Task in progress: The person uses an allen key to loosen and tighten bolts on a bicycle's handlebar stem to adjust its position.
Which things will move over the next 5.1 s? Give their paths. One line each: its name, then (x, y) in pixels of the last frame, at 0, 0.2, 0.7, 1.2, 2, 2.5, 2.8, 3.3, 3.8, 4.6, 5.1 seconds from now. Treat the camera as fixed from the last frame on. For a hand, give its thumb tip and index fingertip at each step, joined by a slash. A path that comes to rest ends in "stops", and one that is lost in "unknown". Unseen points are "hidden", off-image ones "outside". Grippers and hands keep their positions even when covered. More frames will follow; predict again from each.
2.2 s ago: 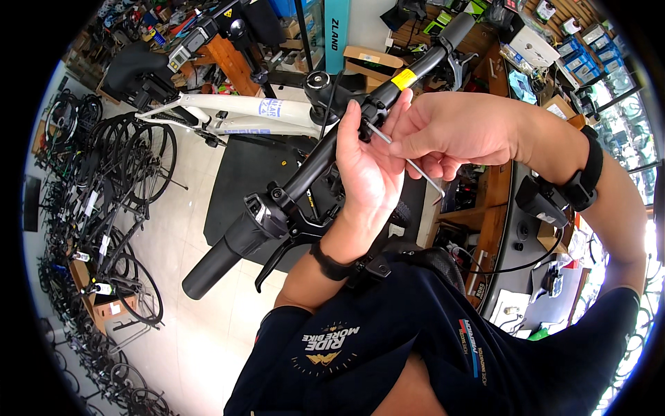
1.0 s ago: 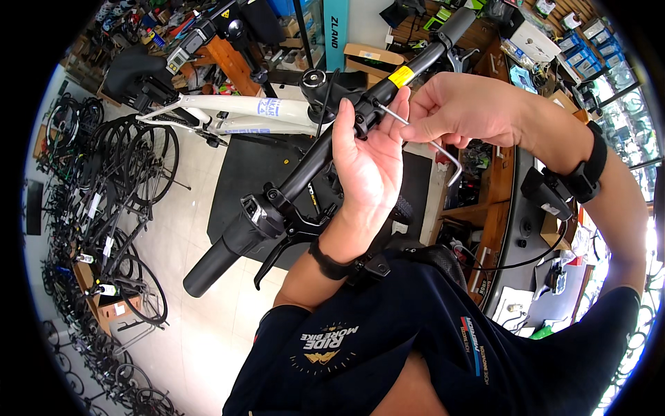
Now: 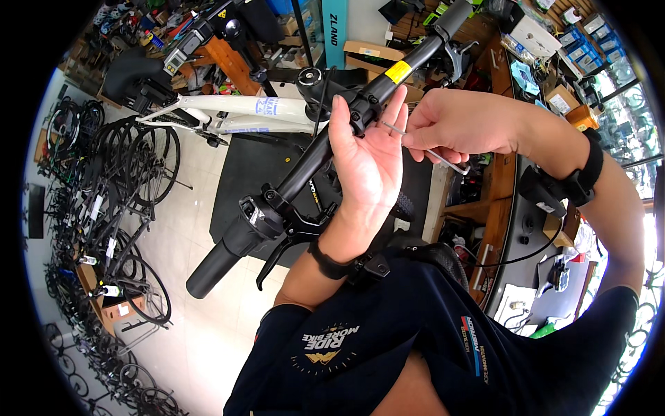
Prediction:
silver allen key: (425, 149) (419, 146) (418, 145) (417, 146) (416, 143) (404, 158) (404, 162) (406, 161) (414, 99) (390, 118) (401, 111)
black stem faceplate with bolts: (364, 111) (364, 111) (364, 112) (365, 113) (365, 113) (365, 113) (364, 113) (364, 112) (365, 113) (368, 115) (386, 121)
left hand: (331, 103)/(374, 83) (329, 105)/(372, 82) (332, 104)/(371, 87) (330, 105)/(375, 85) (329, 104)/(370, 86) (327, 104)/(398, 85) (327, 105)/(382, 86) (328, 104)/(385, 86) (331, 103)/(364, 89) (327, 108)/(380, 96) (329, 110)/(373, 99)
right hand: (408, 144)/(431, 160) (398, 141)/(424, 157) (396, 150)/(425, 152) (402, 153)/(430, 159) (420, 149)/(432, 163) (403, 163)/(420, 176) (391, 173)/(415, 173) (397, 173)/(413, 168) (407, 121)/(414, 124) (368, 136)/(393, 112) (385, 137)/(410, 116)

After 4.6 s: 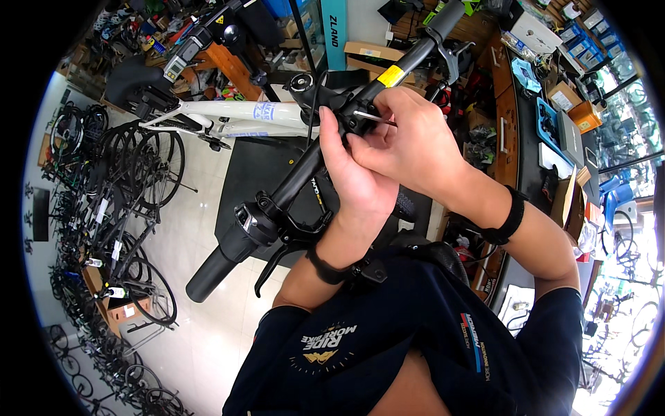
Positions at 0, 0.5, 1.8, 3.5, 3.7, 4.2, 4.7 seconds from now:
silver allen key: (382, 121) (393, 113) (545, 103) (389, 132) (391, 126) (380, 111) (372, 108)
black bicycle handlebar with grips and brake levers: (351, 115) (355, 116) (419, 122) (358, 143) (360, 142) (361, 141) (362, 135)
black stem faceplate with bolts: (361, 119) (378, 124) (520, 101) (367, 141) (369, 140) (369, 138) (367, 135)
left hand: (319, 113)/(371, 99) (321, 115)/(365, 103) (414, 108)/(426, 95) (321, 132)/(385, 108) (324, 132)/(384, 107) (318, 134)/(373, 108) (315, 139)/(368, 107)
right hand: (361, 139)/(385, 114) (377, 140)/(402, 118) (522, 117)/(532, 98) (376, 155)/(397, 119) (381, 158)/(395, 115) (385, 153)/(406, 108) (382, 152)/(398, 100)

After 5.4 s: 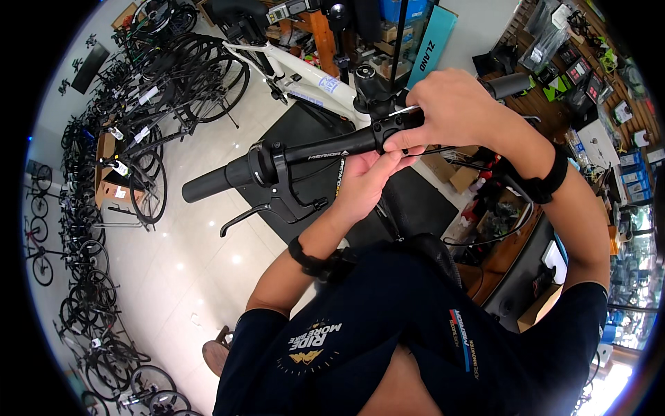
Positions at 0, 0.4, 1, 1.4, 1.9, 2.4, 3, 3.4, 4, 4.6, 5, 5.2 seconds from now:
silver allen key: (403, 110) (404, 110) (398, 105) (397, 105) (403, 94) (408, 96) (434, 127) (424, 123) (418, 123) (394, 171) (392, 169) (395, 179)
black bicycle handlebar with grips and brake levers: (384, 131) (387, 130) (375, 129) (379, 124) (382, 116) (384, 116) (383, 115) (382, 117) (379, 109) (378, 108) (377, 108) (376, 115)
black stem faceplate with bolts: (389, 132) (390, 131) (378, 131) (380, 128) (385, 120) (387, 121) (390, 120) (387, 120) (382, 111) (380, 110) (378, 110) (378, 117)
left hand: (396, 151)/(410, 135) (397, 222)/(382, 175) (385, 163)/(353, 124) (385, 156)/(350, 134) (388, 146)/(353, 139) (386, 146)/(352, 136) (383, 140)/(341, 137) (388, 142)/(347, 139) (392, 134)/(345, 130) (386, 127)/(350, 126) (387, 132)/(351, 130) (382, 139)/(347, 134)
right hand: (393, 147)/(435, 115) (398, 144)/(433, 108) (391, 146)/(432, 104) (391, 152)/(428, 108) (413, 141)/(423, 97) (416, 142)/(422, 95) (404, 137)/(419, 128) (408, 125)/(413, 118) (403, 124)/(413, 119) (392, 154)/(394, 119) (390, 159)/(389, 131) (394, 170)/(389, 146)

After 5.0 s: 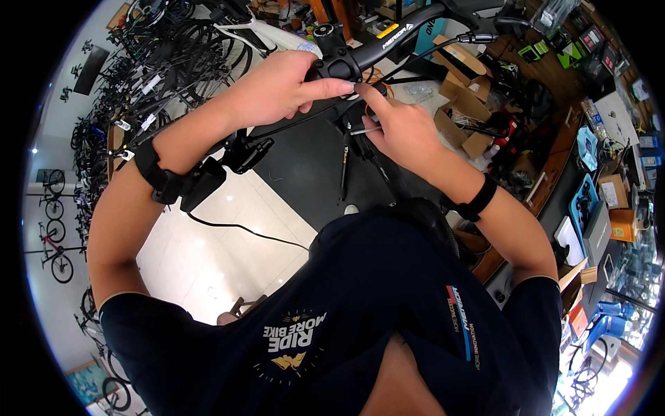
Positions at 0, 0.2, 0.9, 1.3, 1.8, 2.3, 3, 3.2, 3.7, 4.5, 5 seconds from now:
silver allen key: (369, 130) (373, 141) (371, 132) (382, 125) (392, 105) (389, 99) (387, 96) (389, 95) (390, 95) (391, 97) (390, 91)
black bicycle handlebar with grips and brake levers: (338, 67) (341, 74) (346, 67) (351, 72) (351, 70) (352, 70) (351, 69) stops
black stem faceplate with bolts: (340, 69) (343, 76) (348, 69) (353, 75) (353, 73) (354, 72) stops
left hand: (349, 90)/(315, 93) (347, 99)/(314, 97) (356, 96)/(313, 88) (355, 101)/(313, 88) (352, 98)/(319, 83) (348, 97)/(324, 82) (358, 98)/(310, 85) (359, 96)/(315, 87) (353, 96)/(319, 85) (359, 97)/(307, 95) (360, 96)/(308, 94)
right hand: (367, 120)/(362, 90) (372, 132)/(363, 106) (374, 137)/(372, 93) (389, 140)/(396, 122) (382, 86)/(381, 106) (377, 79)/(370, 97) (372, 82)/(375, 90) (368, 73)/(369, 88) (370, 78)/(372, 91) (361, 77)/(377, 96) (374, 65)/(375, 88)

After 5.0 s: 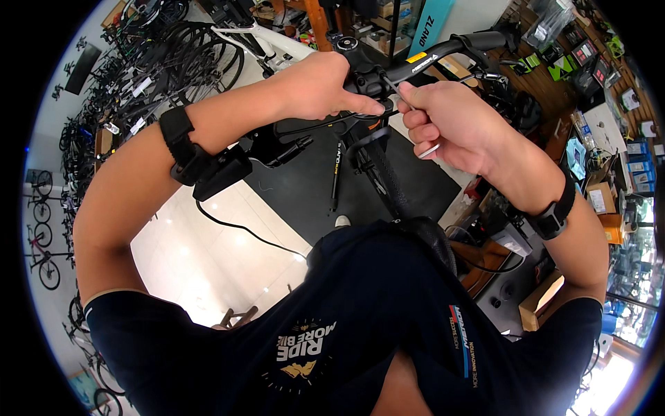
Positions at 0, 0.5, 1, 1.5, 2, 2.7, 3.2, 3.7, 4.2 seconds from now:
silver allen key: (415, 111) (411, 145) (385, 141) (388, 139) (384, 139) (392, 139) (390, 131) (392, 134) (390, 126)
black stem faceplate with bolts: (372, 83) (371, 86) (369, 84) (369, 86) (372, 85) (378, 88) (382, 90) stops
left hand: (380, 113)/(326, 106) (363, 111)/(343, 101) (352, 109)/(345, 98) (351, 111)/(345, 101) (355, 110)/(346, 103) (354, 112)/(346, 106) (355, 114)/(347, 112) (359, 115)/(352, 115) (361, 112)/(354, 114)
right hand: (400, 84)/(400, 108) (405, 123)/(398, 140) (374, 120)/(373, 141) (372, 117)/(373, 131) (368, 120)/(371, 135) (377, 127)/(387, 144) (386, 142)/(400, 153) (388, 141)/(405, 143) (394, 140)/(405, 150)

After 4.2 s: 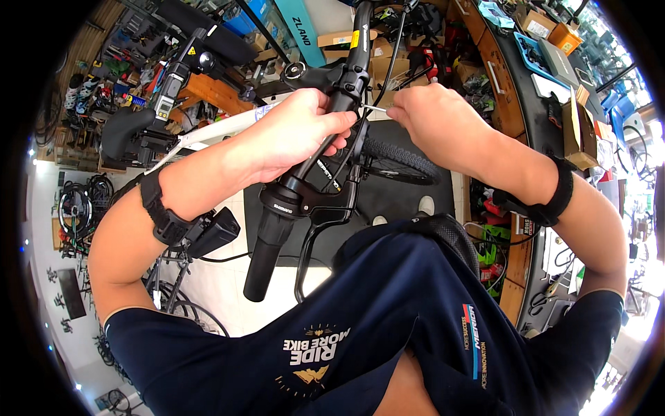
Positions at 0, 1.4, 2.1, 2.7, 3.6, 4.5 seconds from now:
silver allen key: (382, 110) (386, 115) (387, 97) (391, 100) (386, 100) (382, 102)
right hand: (396, 118)/(409, 118) (398, 127)/(413, 124) (396, 105)/(410, 103) (379, 105)/(405, 120) (386, 103)/(413, 115) (378, 114)/(417, 126)

